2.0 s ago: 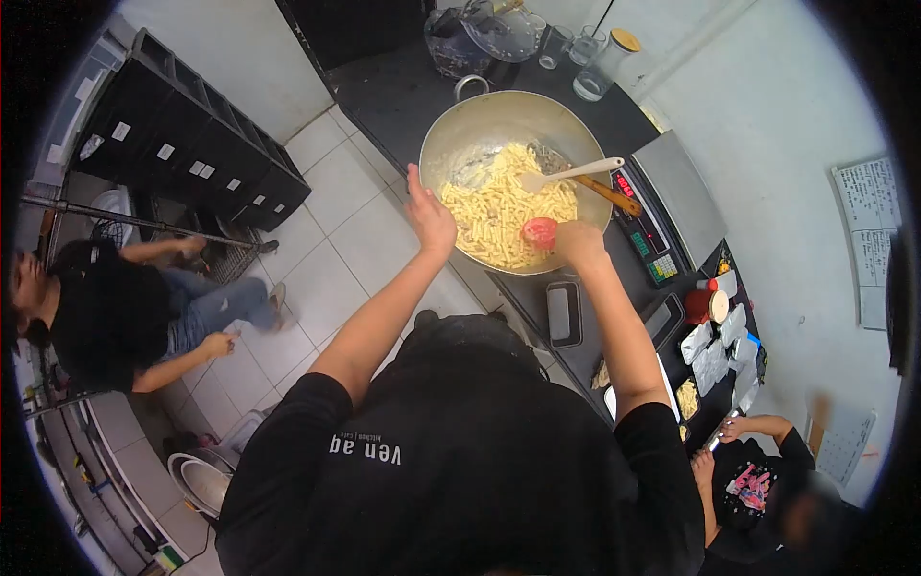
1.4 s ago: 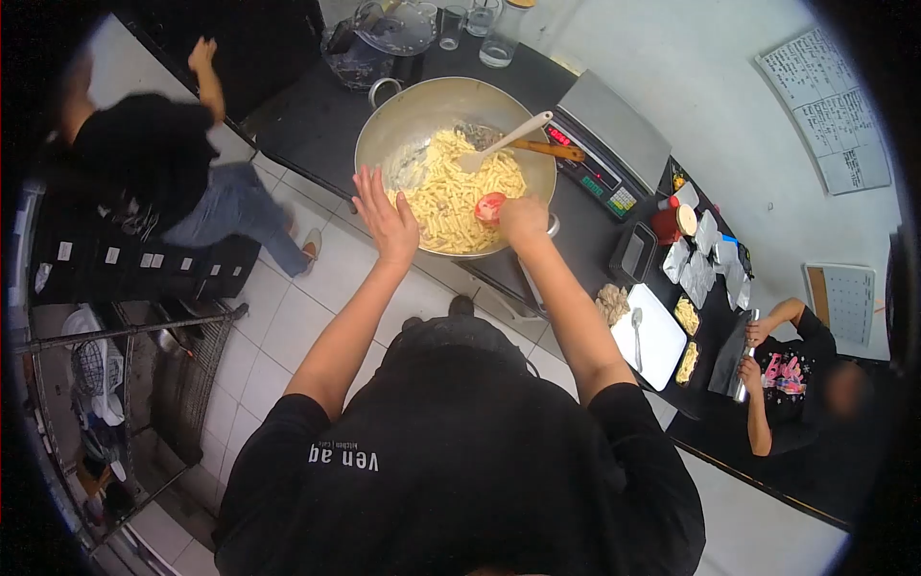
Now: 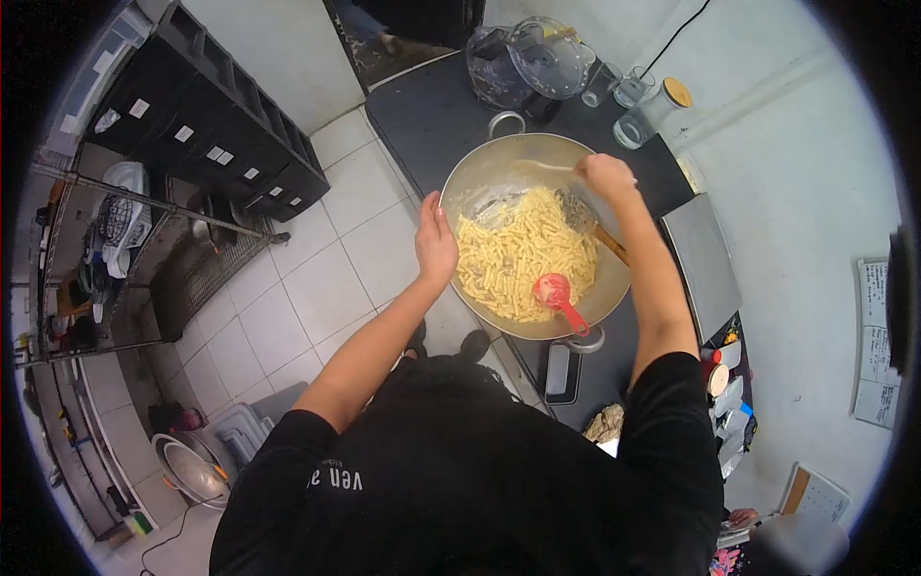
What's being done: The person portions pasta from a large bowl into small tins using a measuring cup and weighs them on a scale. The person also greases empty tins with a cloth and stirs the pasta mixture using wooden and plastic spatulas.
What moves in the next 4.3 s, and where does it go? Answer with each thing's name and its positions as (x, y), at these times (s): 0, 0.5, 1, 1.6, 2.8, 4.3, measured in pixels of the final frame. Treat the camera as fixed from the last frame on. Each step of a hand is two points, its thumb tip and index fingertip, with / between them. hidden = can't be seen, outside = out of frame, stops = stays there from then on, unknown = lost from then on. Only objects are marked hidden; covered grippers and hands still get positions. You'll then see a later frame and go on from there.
white plastic spatula: (554, 168) (510, 175) (484, 220) hidden hidden (574, 183)
right hand: (580, 176)/(582, 178) (529, 178)/(532, 175) (510, 217)/(513, 213) (508, 223)/(511, 219) (506, 192)/(509, 193) (600, 207)/(593, 208)

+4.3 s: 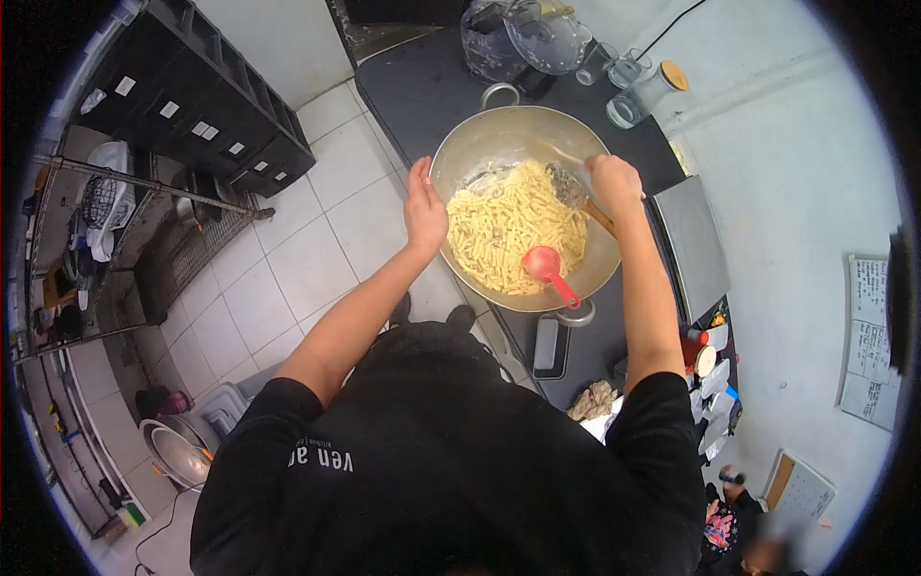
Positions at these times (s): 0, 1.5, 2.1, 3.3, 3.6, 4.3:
white plastic spatula: (567, 157) (613, 238) (540, 235) (552, 214) (563, 218) (528, 244)
wooden spatula: (593, 210) (544, 144) (521, 154) (518, 158) (516, 156) (511, 150)
left hand: (426, 180)/(421, 162) (566, 131)/(567, 118) (527, 128)/(525, 115) (527, 131)/(523, 115) (520, 127)/(515, 113) (509, 112)/(508, 98)
right hand: (593, 181)/(586, 182) (633, 276)/(629, 255) (561, 267)/(567, 258) (587, 233)/(588, 235) (597, 238)/(596, 241) (557, 255)/(558, 257)

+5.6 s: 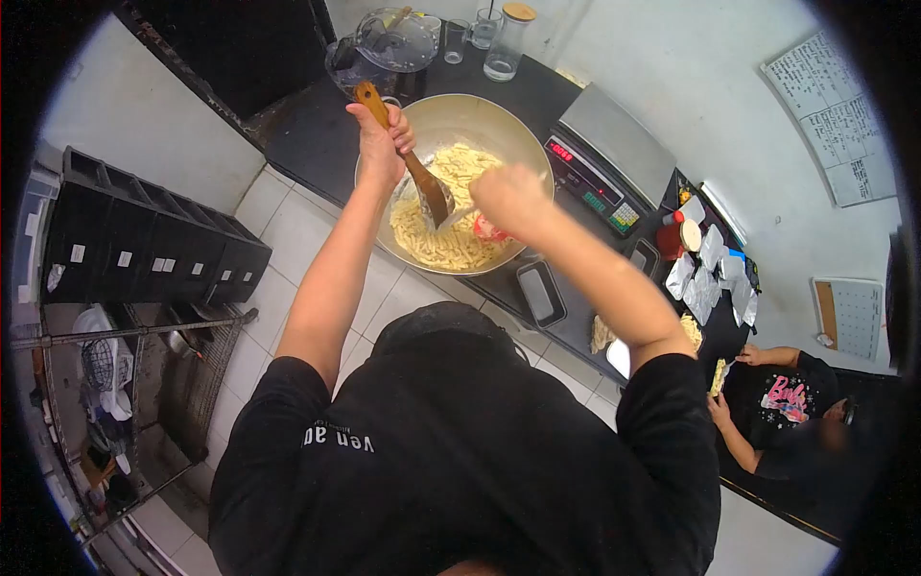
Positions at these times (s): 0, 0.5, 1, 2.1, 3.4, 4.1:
white plastic spatula: (460, 215) (458, 218) (458, 226) (479, 184) (485, 152) (458, 151)
wooden spatula: (412, 160) (410, 160) (399, 159) (363, 166) (342, 166) (363, 172)
left hand: (345, 104)/(391, 124) (344, 107)/(387, 125) (328, 108)/(374, 125) (326, 116)/(347, 145) (306, 165)/(330, 153) (358, 177)/(357, 170)
right hand: (489, 199)/(491, 202) (485, 202)/(487, 200) (482, 207)/(485, 207) (508, 173)/(510, 173) (501, 154)/(499, 152) (478, 146)/(473, 146)

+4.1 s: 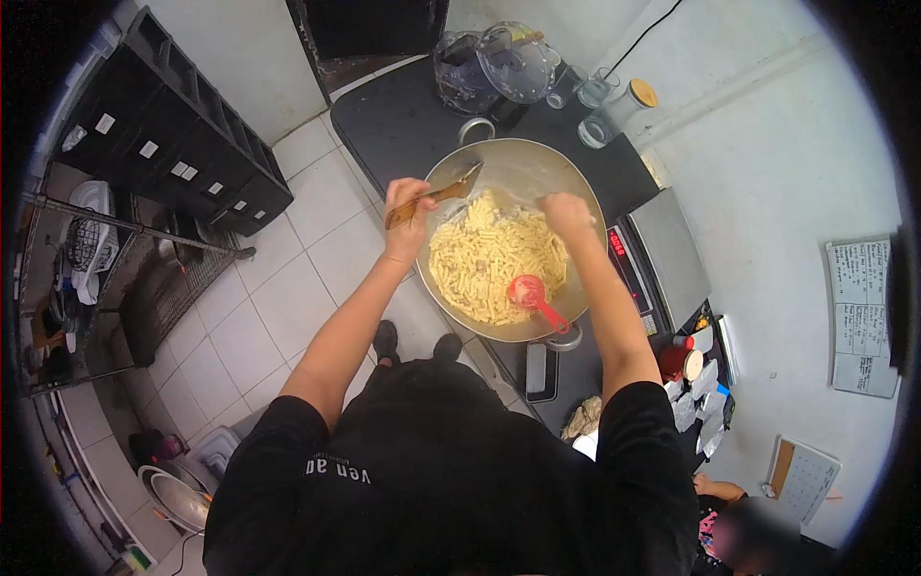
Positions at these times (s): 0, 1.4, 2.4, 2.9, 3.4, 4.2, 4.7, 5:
white plastic spatula: (528, 206) (501, 199) (579, 189) (506, 244) (500, 225) (512, 226) (553, 218) (541, 203)
wooden spatula: (436, 196) (434, 198) (437, 205) (435, 205) (433, 205) (474, 165) (511, 165) (515, 167)
left hand: (430, 200)/(429, 188) (443, 203)/(435, 195) (449, 207)/(439, 200) (449, 204)/(438, 197) (449, 205)/(437, 197) (493, 154)/(480, 156) (540, 143)/(519, 138) (551, 138)/(528, 129)
right hand: (550, 210)/(544, 207) (517, 219)/(519, 222) (596, 196)/(596, 199) (526, 265)/(528, 267) (511, 244)/(512, 246) (538, 238)/(537, 239) (576, 214)/(570, 210) (554, 191)/(554, 192)

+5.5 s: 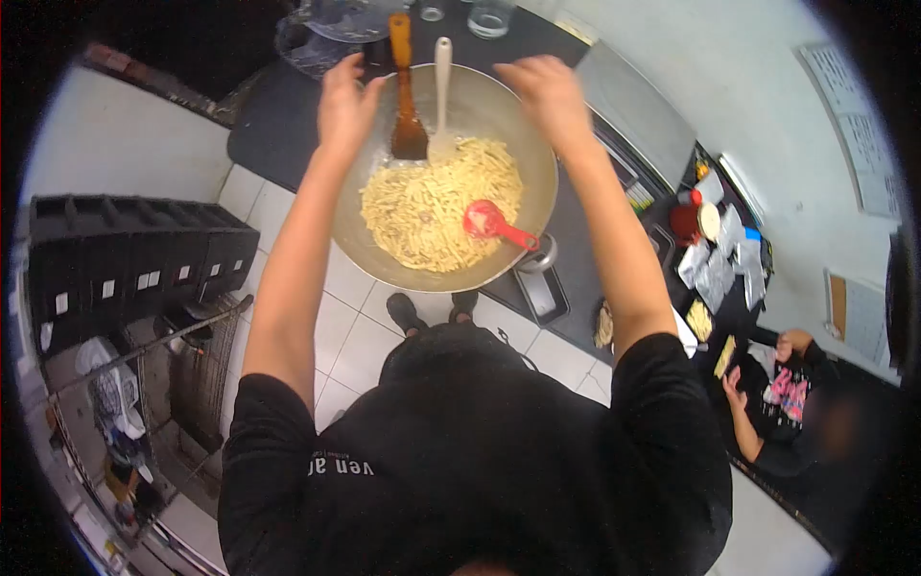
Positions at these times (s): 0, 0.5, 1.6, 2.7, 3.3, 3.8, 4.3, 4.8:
small dark loaf tin: (541, 292) (545, 289) (648, 122) stops
small dark loaf tin: (646, 260) (646, 260) (648, 259) (642, 254) (593, 265) (586, 281) (585, 280) (585, 266)
crumpled beige cloth: (604, 325) (604, 325) (604, 325) (603, 296) (606, 276) (589, 294) (613, 330) (578, 326)
left hand: (378, 79)/(357, 56) (384, 200)/(374, 182) (661, 244)/(671, 237) (662, 229)/(665, 222) (592, 253)/(598, 251) (580, 269)/(590, 265) (568, 270)/(568, 261) (562, 257)/(550, 252)
right hand: (517, 83)/(503, 70) (566, 311)/(576, 306) (648, 300)/(650, 301) (592, 314)/(595, 300) (599, 291)/(599, 270) (585, 306)/(585, 289) (612, 339)/(614, 332) (598, 314)/(588, 309)

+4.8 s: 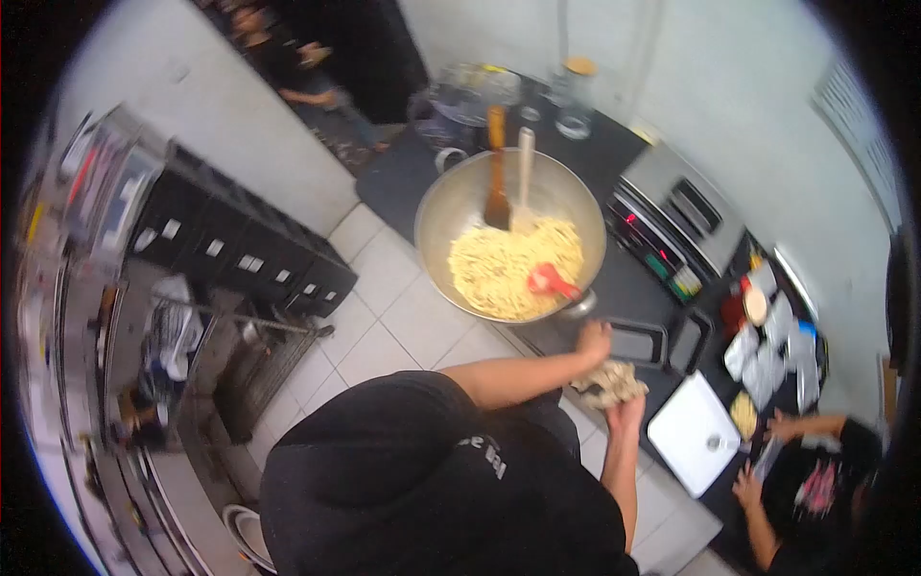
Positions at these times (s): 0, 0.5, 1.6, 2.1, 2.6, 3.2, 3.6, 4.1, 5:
red measuring cup: (547, 281) (547, 281) (547, 281) (547, 281) (547, 281) (547, 281) (547, 281) (537, 280) (498, 293)
small dark loaf tin: (632, 343) (612, 307) (614, 296) stops
small dark loaf tin: (689, 341) (689, 341) (692, 340) (666, 357) (637, 354) (612, 348) (618, 336) (598, 339) (598, 339)
crumpled beige cloth: (610, 383) (631, 385) (657, 388) (652, 364) (630, 354) (641, 394) stops
left hand: (607, 324)/(599, 322) (601, 322)/(580, 317) (703, 308)/(705, 304) (659, 339)/(667, 336) (620, 344)/(630, 341) (596, 328)/(592, 324) (605, 341)/(587, 334) (428, 240)/(423, 231) (422, 239)/(412, 227)
right hand: (630, 374)/(621, 367) (626, 385)/(629, 374) (670, 383)/(662, 377) (643, 360)/(651, 341) (611, 365)/(616, 348) (637, 407)/(639, 390) (650, 379)/(655, 365) (546, 274)/(550, 277) (504, 286)/(507, 288)

